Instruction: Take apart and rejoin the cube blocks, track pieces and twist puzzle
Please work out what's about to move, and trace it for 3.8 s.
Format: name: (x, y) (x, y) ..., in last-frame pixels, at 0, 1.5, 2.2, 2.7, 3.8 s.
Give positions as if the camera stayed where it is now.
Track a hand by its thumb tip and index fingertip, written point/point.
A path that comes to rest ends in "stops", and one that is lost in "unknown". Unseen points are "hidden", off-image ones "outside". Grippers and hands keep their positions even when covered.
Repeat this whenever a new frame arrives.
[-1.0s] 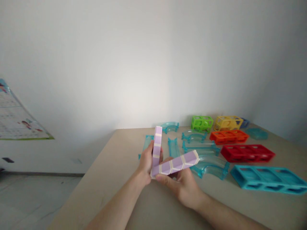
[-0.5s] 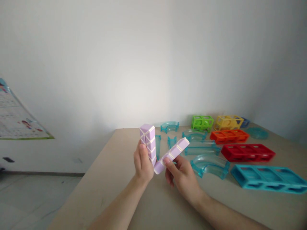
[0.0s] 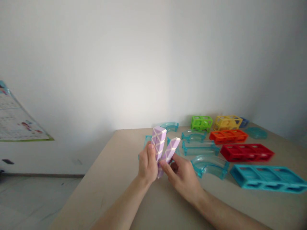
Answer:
purple and white twist puzzle: (163, 150) (156, 145) (147, 151) (131, 151) (147, 189)
left hand: (155, 144)/(159, 152) (158, 142)/(160, 140) (137, 137)/(143, 136) (129, 138)/(130, 137) (112, 138)/(128, 138)
right hand: (162, 161)/(166, 167) (158, 169)/(161, 183) (156, 168)/(161, 184) (150, 197)/(157, 204) (160, 207)/(157, 186)

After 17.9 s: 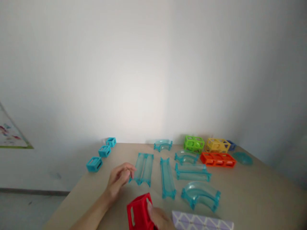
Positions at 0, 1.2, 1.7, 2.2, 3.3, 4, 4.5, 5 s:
red cube block: (139, 210) (119, 152) (122, 142) stops
red cube block: (143, 225) (139, 219) hidden hidden (113, 160) (121, 148) (119, 151) (119, 151)
red cube block: hidden outside hidden hidden outside (143, 227) (144, 223) (145, 219)
left hand: (129, 170)/(136, 171) (122, 152)/(118, 152) (124, 143)/(121, 142) (127, 143)/(122, 139) (115, 161)/(109, 158) (122, 150)/(119, 149) (138, 180)/(139, 178) outside/(148, 217)
right hand: (147, 199)/(136, 224) (146, 201)/outside unknown

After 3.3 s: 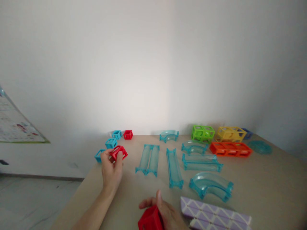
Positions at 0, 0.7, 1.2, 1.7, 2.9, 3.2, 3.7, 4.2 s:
red cube block: (118, 153) (126, 141) (124, 144) stops
red cube block: (151, 220) (150, 216) (151, 213) (151, 209) (120, 153) (119, 153) (118, 157) (118, 157)
orange cube block: (218, 148) (218, 148) (218, 148) (218, 148) (218, 148) (216, 147) (191, 162) (143, 191)
orange cube block: (231, 149) (231, 149) (231, 149) (231, 149) (231, 149) (227, 151) (200, 169) (147, 206)
left hand: (120, 153)/(114, 150) (127, 143)/(124, 142) (143, 172)/(145, 170) outside/(155, 207) (121, 154)/(117, 155) (122, 153)/(116, 153) (136, 166)/(135, 165) (146, 203)/(147, 195)

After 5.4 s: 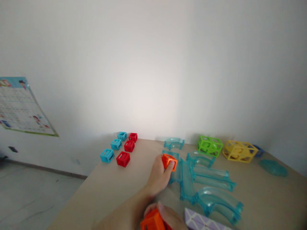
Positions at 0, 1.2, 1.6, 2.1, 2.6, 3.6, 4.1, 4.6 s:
orange cube block: (169, 162) (146, 139) stops
orange cube block: (153, 220) (157, 217) (160, 213) (144, 166) (145, 147) stops
orange cube block: hidden (163, 229) outside outside outside (167, 228) (142, 161) (142, 160)
clear blue straight track: (187, 181) (195, 179) stops
left hand: (171, 161)/(169, 160) (152, 150)/(152, 151) (166, 220)/(169, 210) (147, 162)/(145, 157) (148, 149)/(145, 145) outside/(173, 219) (145, 164)/(140, 154) (144, 163)/(140, 152)
right hand: (159, 199)/(144, 218) (165, 196)/(148, 208) (167, 193)/(148, 209) (169, 196)/(149, 211) (168, 199)/(148, 213) unknown

